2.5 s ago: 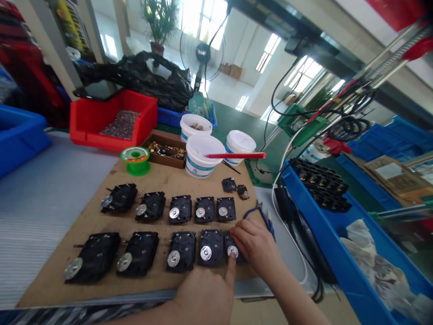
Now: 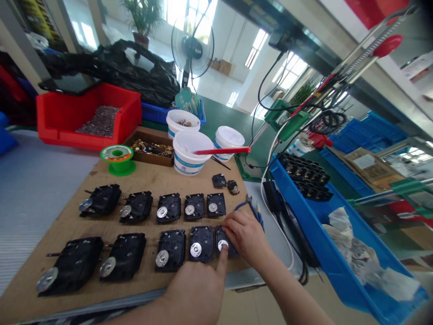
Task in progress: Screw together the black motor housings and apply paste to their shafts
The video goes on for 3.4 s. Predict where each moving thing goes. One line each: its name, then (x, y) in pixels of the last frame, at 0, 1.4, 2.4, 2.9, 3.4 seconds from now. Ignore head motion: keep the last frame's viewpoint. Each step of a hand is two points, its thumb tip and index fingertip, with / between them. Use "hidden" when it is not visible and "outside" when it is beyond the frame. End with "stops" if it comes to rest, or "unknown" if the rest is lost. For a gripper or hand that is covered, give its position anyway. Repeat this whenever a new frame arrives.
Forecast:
right hand: (225, 225)/(223, 229) (230, 209)/(224, 206) (230, 209)/(231, 211) (237, 268)/(240, 275) (237, 250)/(235, 256)

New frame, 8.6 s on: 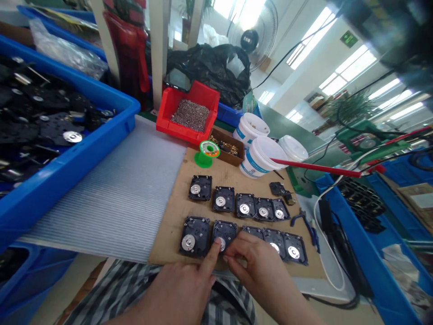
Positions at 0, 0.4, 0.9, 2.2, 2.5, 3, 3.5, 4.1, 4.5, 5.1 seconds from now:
left hand: (203, 277)/(216, 241) (200, 276)/(215, 243) (222, 262)/(247, 280) (268, 277)/(257, 298) (260, 269)/(262, 267) (232, 284)/(248, 245) (228, 283)/(244, 249) (203, 282)/(222, 246) (216, 276)/(225, 253) unknown
right hand: (232, 256)/(228, 264) (231, 251)/(230, 261) (233, 319)/(223, 300) unknown

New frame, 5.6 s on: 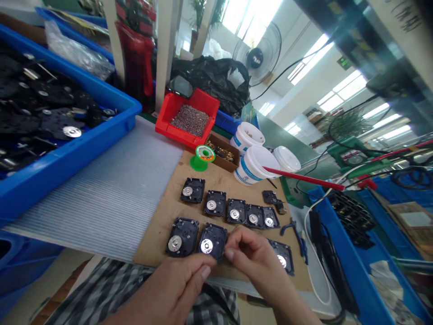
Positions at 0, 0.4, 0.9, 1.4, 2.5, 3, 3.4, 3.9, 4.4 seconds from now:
left hand: (206, 270)/(215, 273) (178, 284)/(209, 247) (180, 282)/(208, 250) (213, 268)/(223, 263) (243, 301)/(242, 294) unknown
right hand: (226, 251)/(229, 259) (228, 231)/(225, 237) (225, 236)/(217, 242) (244, 254)/(235, 246) (258, 302)/(248, 309) outside outside (279, 268)/(275, 274) (274, 267)/(271, 273)

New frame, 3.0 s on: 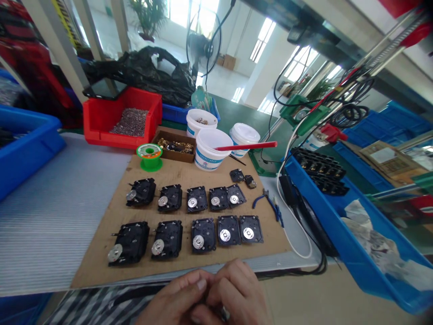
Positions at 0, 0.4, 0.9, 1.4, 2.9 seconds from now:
right hand: (201, 309)/(215, 309) (218, 317)/(224, 311) (241, 244)/(238, 251) (238, 243)/(235, 251) (250, 278)/(244, 282)

